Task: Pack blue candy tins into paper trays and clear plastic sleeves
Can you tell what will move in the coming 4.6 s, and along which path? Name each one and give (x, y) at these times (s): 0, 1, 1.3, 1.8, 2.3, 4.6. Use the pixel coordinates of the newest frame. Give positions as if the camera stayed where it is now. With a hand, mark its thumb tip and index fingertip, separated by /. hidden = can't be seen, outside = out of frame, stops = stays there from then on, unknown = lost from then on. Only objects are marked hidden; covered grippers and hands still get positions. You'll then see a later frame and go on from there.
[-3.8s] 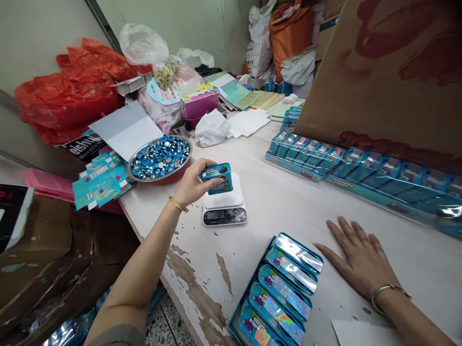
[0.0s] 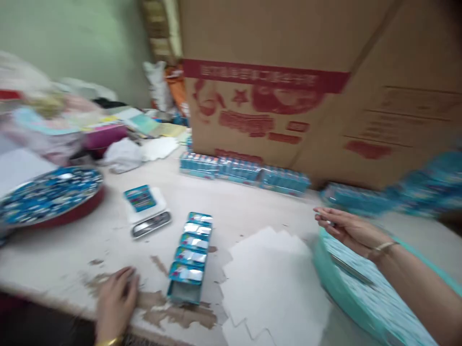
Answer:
left hand: (141, 276)/(139, 269) (125, 292)/(126, 282) (125, 291)/(126, 281) (126, 291)/(127, 282) (125, 290)/(126, 280) (84, 196)/(88, 195)
right hand: (313, 213)/(313, 211) (138, 200)/(135, 198) (139, 197)/(138, 198) (140, 188)/(139, 188) (150, 190)/(145, 191) unknown

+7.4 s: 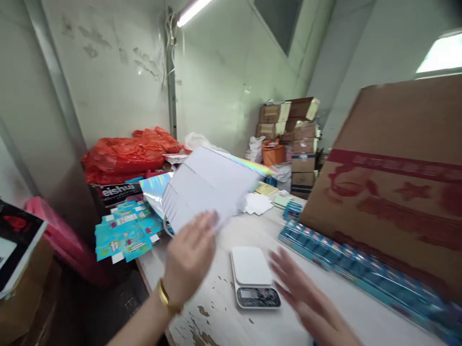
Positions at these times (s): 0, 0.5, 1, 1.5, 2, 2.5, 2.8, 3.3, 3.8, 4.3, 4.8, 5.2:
left hand: (208, 237)/(217, 227) (350, 330)/(303, 253) unknown

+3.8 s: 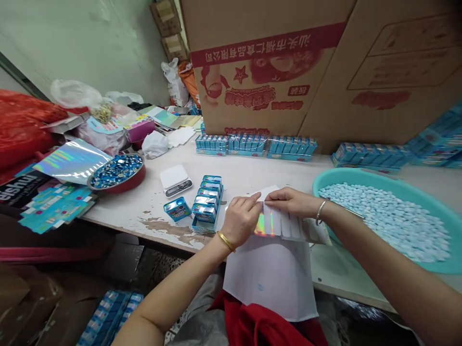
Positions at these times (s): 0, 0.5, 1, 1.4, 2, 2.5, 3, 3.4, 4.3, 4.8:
blue candy tin: (177, 209) (177, 209) (177, 209) (177, 209) (176, 210) (178, 212) (169, 211) (202, 221) (207, 219) (203, 220)
holographic sticker sheet: (271, 254) (276, 251) (267, 223) stops
holographic sticker strip: hidden (198, 207) (170, 206) (170, 203) (171, 203) (173, 205) (164, 204) (195, 212) (205, 211) (206, 208)
left hand: (260, 209)/(261, 209) (202, 209)/(198, 213) (171, 209)/(170, 214) (171, 208)/(171, 210) (172, 208)/(168, 205) (173, 207)/(171, 200) (169, 213)/(171, 202) (192, 223)/(198, 208) (198, 216)/(204, 205) (198, 216)/(206, 207)
right hand: (264, 205)/(270, 213) (243, 190)/(242, 194) (183, 205)/(190, 212) (185, 199)/(188, 205) (186, 201)/(187, 199) (182, 206)/(184, 209) (206, 242)/(203, 237) (214, 247)/(209, 234) (214, 254)/(211, 242) (213, 257)/(212, 243)

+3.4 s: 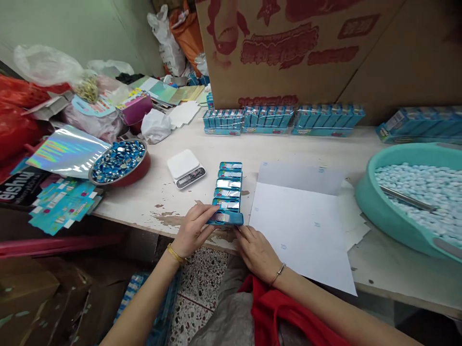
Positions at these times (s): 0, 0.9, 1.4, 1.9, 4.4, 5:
holographic sticker strip: (224, 217) (234, 211) (235, 207) (235, 207) hidden hidden
left hand: (216, 224)/(223, 207) (221, 213)/(228, 200) (221, 214)/(230, 203) (221, 214)/(231, 198) (152, 248)/(154, 243) outside
right hand: (241, 245)/(233, 231) (241, 253)/(236, 239) (240, 255)/(237, 239) (251, 233)/(249, 217) (271, 257)/(262, 240) unknown

